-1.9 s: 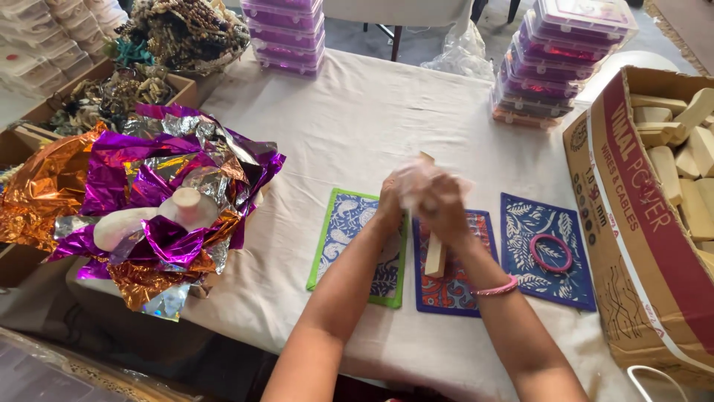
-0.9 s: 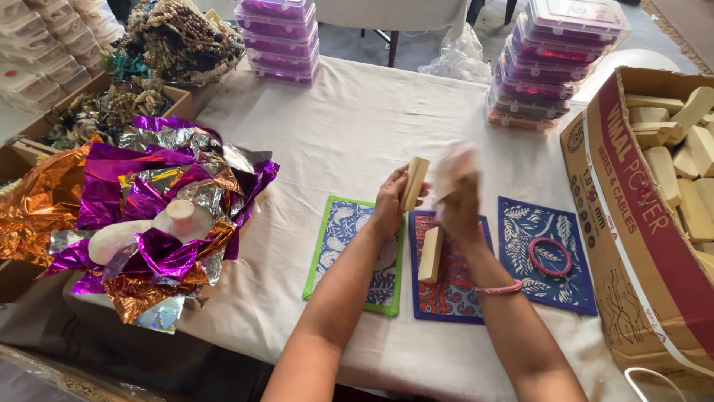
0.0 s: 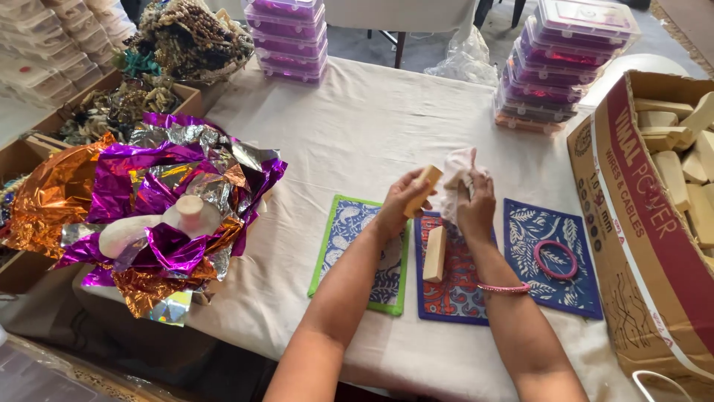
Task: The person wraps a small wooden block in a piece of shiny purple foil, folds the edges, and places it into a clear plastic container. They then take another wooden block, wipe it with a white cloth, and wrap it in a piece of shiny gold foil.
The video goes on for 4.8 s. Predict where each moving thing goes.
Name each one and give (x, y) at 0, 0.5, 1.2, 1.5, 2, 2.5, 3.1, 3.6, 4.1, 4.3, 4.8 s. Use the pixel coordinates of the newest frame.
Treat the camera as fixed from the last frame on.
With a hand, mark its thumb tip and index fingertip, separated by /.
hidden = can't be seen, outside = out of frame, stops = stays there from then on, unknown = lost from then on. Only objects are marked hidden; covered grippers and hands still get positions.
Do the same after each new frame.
white wiping cloth: (457, 173) (457, 188) (422, 179) (446, 194) (463, 195) (426, 186) (447, 197) (407, 191) (403, 203) (449, 187) (436, 185)
small wooden block: (422, 191) (430, 201) (431, 190) (432, 186) (406, 195) stops
small wooden block: (434, 254) (434, 254) (434, 254) (434, 254) (446, 260) (436, 240) (426, 216) (428, 196) (430, 179) (428, 216) (425, 217)
left hand: (432, 187)/(437, 175) (430, 189)/(441, 175) (405, 170)/(433, 164) (438, 187)/(435, 172) (448, 280)/(456, 261) (401, 172)/(433, 179) (434, 193)/(446, 187) (391, 168)/(429, 173) (419, 187)/(428, 181) (437, 193)/(452, 198) (429, 195)/(443, 203)
right hand: (461, 181)/(468, 169) (452, 177)/(474, 166) (408, 205)/(409, 196) (446, 187)/(442, 177) (477, 184)/(483, 174) (414, 197)/(420, 178) (438, 185)/(449, 167) (403, 202)/(405, 177) (401, 219)/(402, 196) (445, 187)/(451, 173) (425, 193)/(429, 176)

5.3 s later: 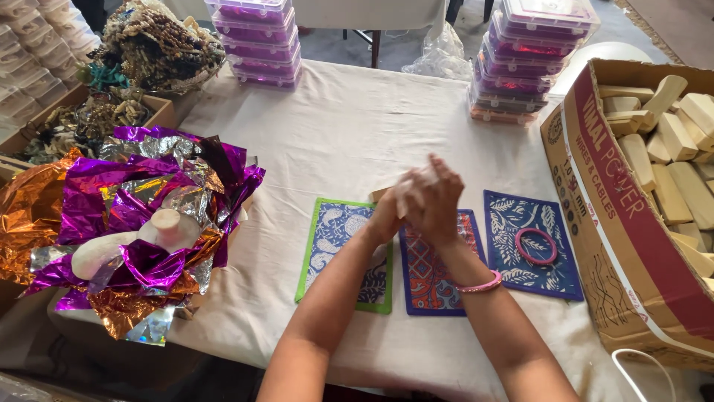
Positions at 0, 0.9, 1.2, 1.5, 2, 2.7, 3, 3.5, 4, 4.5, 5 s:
white wiping cloth: (413, 188) (422, 187) (409, 195) (395, 203) (418, 178) (408, 183) (413, 196) (376, 176) (409, 184) (429, 185) (450, 181)
small wooden block: (382, 194) (382, 182) (382, 178) (390, 196) (412, 189) (374, 184) hidden hidden hidden (403, 188) (423, 193)
small wooden block: hidden hidden (389, 182) (395, 200) (418, 189) (380, 184) hidden hidden hidden (408, 191) (399, 184)
left hand: (406, 176)/(424, 175) (409, 207)/(404, 180) (394, 174)/(390, 160) (370, 168)/(398, 165) (428, 199)/(415, 174) (359, 167)/(381, 159) (409, 186)/(429, 182) (384, 178)/(404, 166) (394, 173)/(419, 171) (398, 177)/(410, 162) (425, 202)/(423, 174)
right hand: (404, 195)/(409, 173) (429, 174)/(433, 162) (402, 189)/(412, 173) (392, 202)/(401, 187) (435, 174)/(425, 174) (407, 190)/(410, 163) (407, 191)/(409, 187) (364, 221)/(364, 186) (405, 195)/(410, 175) (437, 179)/(439, 165) (471, 165)/(470, 170)

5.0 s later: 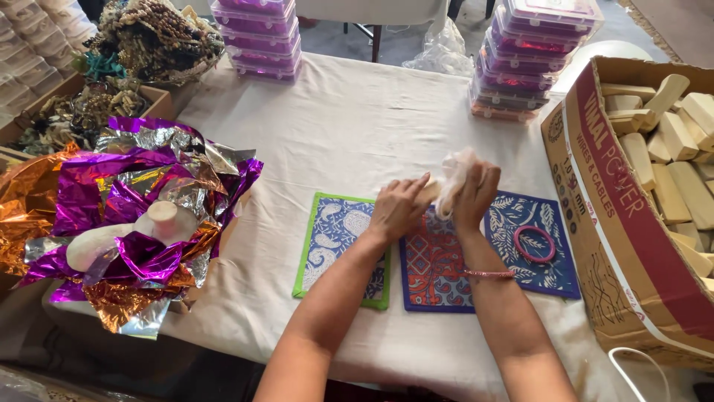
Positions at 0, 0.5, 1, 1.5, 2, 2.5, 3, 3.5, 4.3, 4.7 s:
white wiping cloth: (454, 180) (416, 209) (402, 186) (441, 194) (424, 210) (417, 230) (413, 210) (416, 225) (424, 222) (385, 217)
small wooden block: (428, 191) (390, 173) (405, 188) (418, 204) (424, 195) (405, 210) (402, 217) (405, 216) (411, 214) (413, 173)
small wooden block: (403, 182) (394, 175) (407, 190) (421, 205) hidden hidden hidden hidden hidden hidden
left hand: (429, 200)/(427, 172) (401, 175)/(389, 158) (405, 180)/(426, 170) (424, 184)/(431, 173) (428, 191)/(429, 183) (406, 184)/(418, 178) (409, 186)/(424, 179) (409, 208)/(403, 193) (416, 191)/(429, 191) (402, 184)/(422, 179)
right hand: (476, 164)/(474, 169) (412, 185)/(418, 181) (402, 195)/(395, 172) (450, 168)/(447, 172) (441, 169)/(440, 170) (422, 180)/(421, 168) (404, 189)/(414, 171) (410, 185)/(414, 173) (426, 182)/(432, 163) (376, 222)/(371, 192)

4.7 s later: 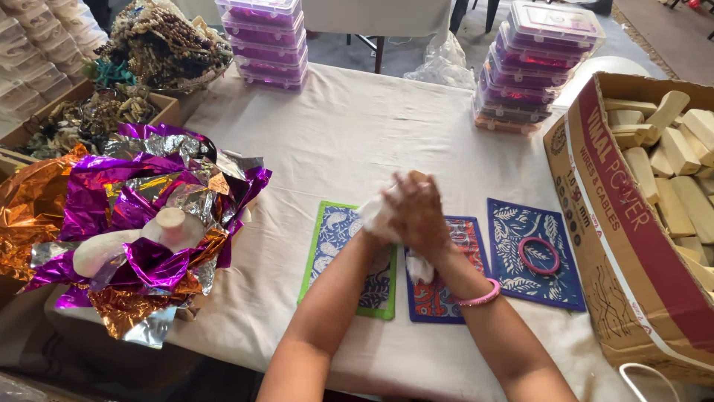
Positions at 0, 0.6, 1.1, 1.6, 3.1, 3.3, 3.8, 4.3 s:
white wiping cloth: (390, 221) (394, 212) (421, 228) (411, 242) (443, 220) (411, 206) (409, 204) (421, 218)
small wooden block: (417, 179) hidden hidden (394, 187) (423, 211) (407, 172) (410, 174) (395, 179)
small wooden block: hidden hidden hidden (397, 187) (425, 212) hidden hidden hidden
left hand: (406, 190)/(427, 185) (421, 208)/(427, 175) (424, 207)/(420, 197) (379, 173)/(391, 164) (431, 203)/(431, 183) (404, 184)/(404, 160) (412, 183)/(421, 172) (396, 179)/(390, 165)
right hand: (382, 226)/(377, 197) (381, 221)/(385, 189) (412, 194)/(416, 185) (387, 228)/(389, 215) (458, 177)/(460, 165) (411, 209)/(413, 189) (422, 198)/(426, 176) (408, 197)/(425, 176)

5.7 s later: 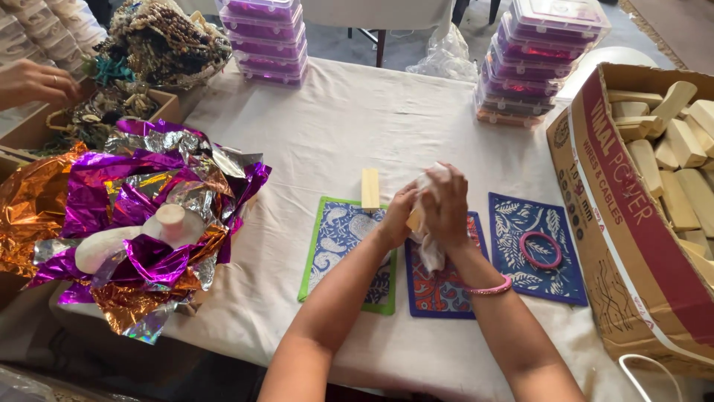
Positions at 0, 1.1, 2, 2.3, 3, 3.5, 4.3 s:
white wiping cloth: (430, 218) (422, 216) (404, 221) (430, 222) (424, 227) (402, 210) (427, 207)
small wooden block: (370, 189) hidden hidden (410, 192) hidden hidden hidden
small wooden block: (415, 218) (402, 180) (365, 181) (387, 188) (411, 194) hidden hidden
left hand: (423, 189)/(437, 180) (409, 184)/(401, 165) (355, 164)/(361, 158) (379, 170)/(393, 166) (411, 180)/(416, 173) (402, 171)/(423, 172) (419, 211)/(416, 167)
right hand: (420, 192)/(425, 169) (430, 182)/(430, 166) (388, 213)/(386, 192) (414, 197)/(424, 180) (422, 192)/(432, 174) (397, 198)/(398, 177) (430, 190)/(432, 177)

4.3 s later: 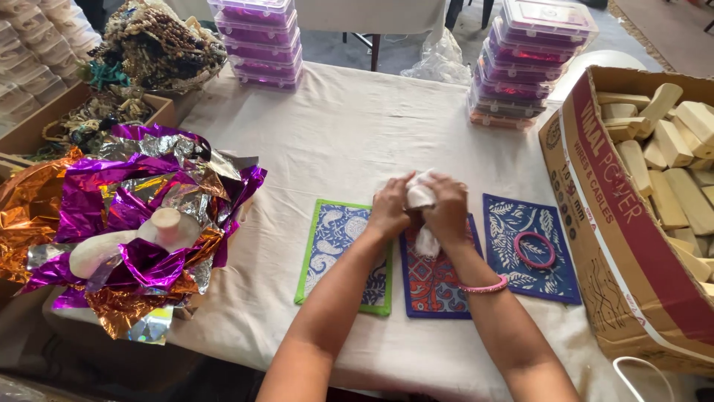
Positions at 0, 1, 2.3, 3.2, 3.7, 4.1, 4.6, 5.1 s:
white wiping cloth: (423, 210) (431, 216) (420, 222) (433, 223) (404, 195) (420, 197) (440, 219) (449, 211)
left hand: (415, 214)/(412, 170) (413, 212)/(404, 161) (408, 209)/(397, 161) (408, 210)/(398, 159) (405, 182)/(415, 175) (411, 189)/(422, 185) (408, 200)/(403, 189) (296, 161)/(287, 131)
right hand: (426, 192)/(427, 180) (427, 194)/(431, 180) (411, 186)/(417, 182) (403, 201)/(410, 189) (403, 208)/(410, 176) (412, 206)/(413, 173) (449, 184)/(446, 179) (373, 198)/(373, 194)

